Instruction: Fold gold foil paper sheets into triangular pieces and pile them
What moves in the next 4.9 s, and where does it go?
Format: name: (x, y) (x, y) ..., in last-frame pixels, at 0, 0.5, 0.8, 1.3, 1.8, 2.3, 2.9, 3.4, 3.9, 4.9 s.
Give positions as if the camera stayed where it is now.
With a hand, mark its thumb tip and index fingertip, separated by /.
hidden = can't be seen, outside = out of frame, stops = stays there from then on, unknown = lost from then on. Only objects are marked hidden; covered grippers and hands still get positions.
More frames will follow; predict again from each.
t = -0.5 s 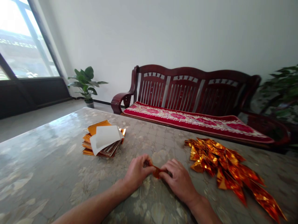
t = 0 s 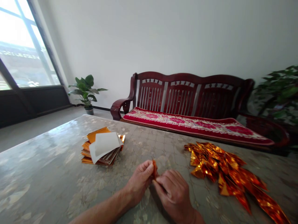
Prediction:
folded gold foil paper: (155, 169) (148, 185) (148, 186) (157, 177) (161, 171) (158, 173) (159, 170) (158, 170) (157, 170) (158, 175)
left hand: (154, 163)/(154, 172) (160, 174)/(160, 175) (160, 180)/(156, 181) (157, 168)/(164, 172) (158, 176)/(162, 167) (160, 181)/(161, 171) (157, 174)/(162, 169) (157, 174)/(162, 171) (157, 172)/(160, 177) (159, 187)/(161, 168)
right hand: (157, 180)/(158, 186) (160, 170)/(158, 159) (158, 173)/(154, 165) (165, 166)/(164, 162) (166, 166)/(166, 163) (165, 169)/(164, 164) (164, 168)/(163, 164) (164, 168)/(162, 167) stops

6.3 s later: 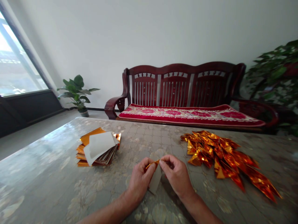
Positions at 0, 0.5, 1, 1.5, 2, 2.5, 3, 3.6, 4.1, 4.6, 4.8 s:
folded gold foil paper: (154, 176) (154, 177) (151, 174) (147, 170) (146, 168) (148, 167) (149, 176) (151, 179) (151, 177) (155, 180) (158, 182)
left hand: (155, 163)/(155, 171) (155, 161)/(154, 169) (156, 166)/(157, 172) (152, 165)/(154, 172) (151, 163)/(151, 171) (151, 161)/(153, 169) (151, 159)/(153, 164) (154, 162)/(157, 168) (154, 164)/(155, 155) (157, 166)/(160, 158) (160, 165)/(163, 158)
right hand: (160, 160)/(160, 164) (160, 160)/(160, 164) (160, 163)/(160, 167) (160, 164)/(158, 168) (158, 166)/(154, 168) (157, 169)/(151, 164) (158, 165)/(152, 159) (155, 162)/(156, 165) (156, 163)/(156, 165) (160, 164)/(162, 170) (160, 163)/(162, 168)

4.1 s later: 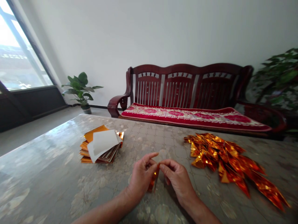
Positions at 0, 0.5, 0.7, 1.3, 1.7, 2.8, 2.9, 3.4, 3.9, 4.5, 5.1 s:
folded gold foil paper: (154, 177) (159, 181) (161, 183) (162, 182) (157, 162) (159, 166) (159, 165) (159, 163) (161, 165) (159, 165) (158, 166)
left hand: (158, 164)/(159, 155) (161, 167)/(164, 159) (165, 166)/(166, 159) (163, 172)/(165, 172) (154, 155)/(154, 152) (159, 159)/(159, 166) (159, 160)/(158, 165) (159, 161)/(159, 157) (154, 157)/(158, 161) (154, 156)/(156, 167) (157, 160)/(155, 165)
right hand: (160, 164)/(159, 166) (164, 165)/(166, 171) (164, 164)/(166, 169) (162, 164)/(160, 161) (161, 170)/(162, 160) (168, 167)/(161, 164) (168, 168)/(160, 164) (170, 166)/(161, 162) (172, 165)/(164, 166) (165, 163)/(164, 168) (164, 164)/(163, 168)

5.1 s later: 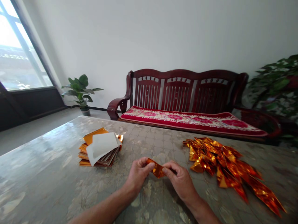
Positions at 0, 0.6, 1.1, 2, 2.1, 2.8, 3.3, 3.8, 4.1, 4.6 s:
folded gold foil paper: (157, 169) (158, 164) (159, 171) (159, 171) (159, 171) (158, 172) (154, 183) (152, 177) (165, 165) (165, 164)
left hand: (156, 163)/(155, 168) (152, 166)/(150, 156) (157, 169)/(157, 173) (156, 169)/(155, 175) (156, 169)/(156, 175) (157, 170)/(156, 173) (156, 167)/(155, 175) (155, 160)/(150, 169) (159, 162)/(157, 169) (158, 167)/(156, 166)
right hand: (164, 168)/(162, 172) (167, 167)/(163, 167) (161, 172)/(161, 170) (164, 169)/(166, 174) (163, 170)/(164, 176) (163, 171)/(160, 175) (162, 168)/(160, 167) (160, 173)/(153, 167) (163, 165)/(161, 166) (160, 167)/(158, 169)

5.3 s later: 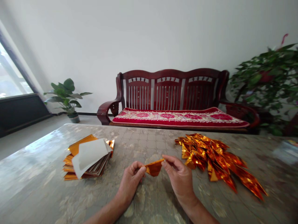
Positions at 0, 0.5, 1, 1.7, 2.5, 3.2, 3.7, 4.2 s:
folded gold foil paper: (154, 167) (152, 169) (149, 176) (147, 181) (149, 183) stops
left hand: (148, 166)/(144, 172) (147, 170)/(145, 165) (150, 176)/(153, 171) (148, 172)/(152, 171) (149, 175)/(153, 171) (149, 173)/(149, 179) (149, 172)/(149, 178) (150, 173)/(151, 180)
right hand: (163, 161)/(162, 157) (161, 162)/(161, 159) (155, 167)/(155, 165) (156, 169)/(153, 167) (157, 170)/(155, 173) (156, 172)/(154, 175) (155, 169)/(155, 176) (156, 168)/(156, 176)

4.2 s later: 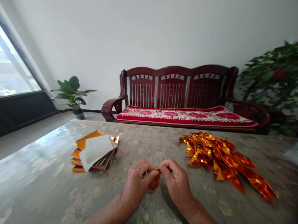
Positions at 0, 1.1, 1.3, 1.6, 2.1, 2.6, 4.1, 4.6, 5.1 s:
folded gold foil paper: (155, 180) (154, 177) (154, 177) (154, 178) (152, 174) (152, 174) (153, 170) (155, 166) (157, 165)
left hand: (155, 170)/(156, 176) (155, 169)/(156, 176) (155, 168)/(155, 175) (155, 170)/(156, 177) (152, 167)/(154, 174) (151, 166)/(153, 172) (153, 171)/(156, 172) (150, 168)/(150, 166) (145, 163)/(150, 157)
right hand: (161, 165)/(161, 173) (159, 164)/(159, 169) (158, 166)/(158, 168) (158, 166)/(159, 170) (160, 168)/(156, 166) (161, 173)/(152, 164) (159, 167)/(158, 170) (166, 162)/(165, 164) (167, 161)/(168, 162)

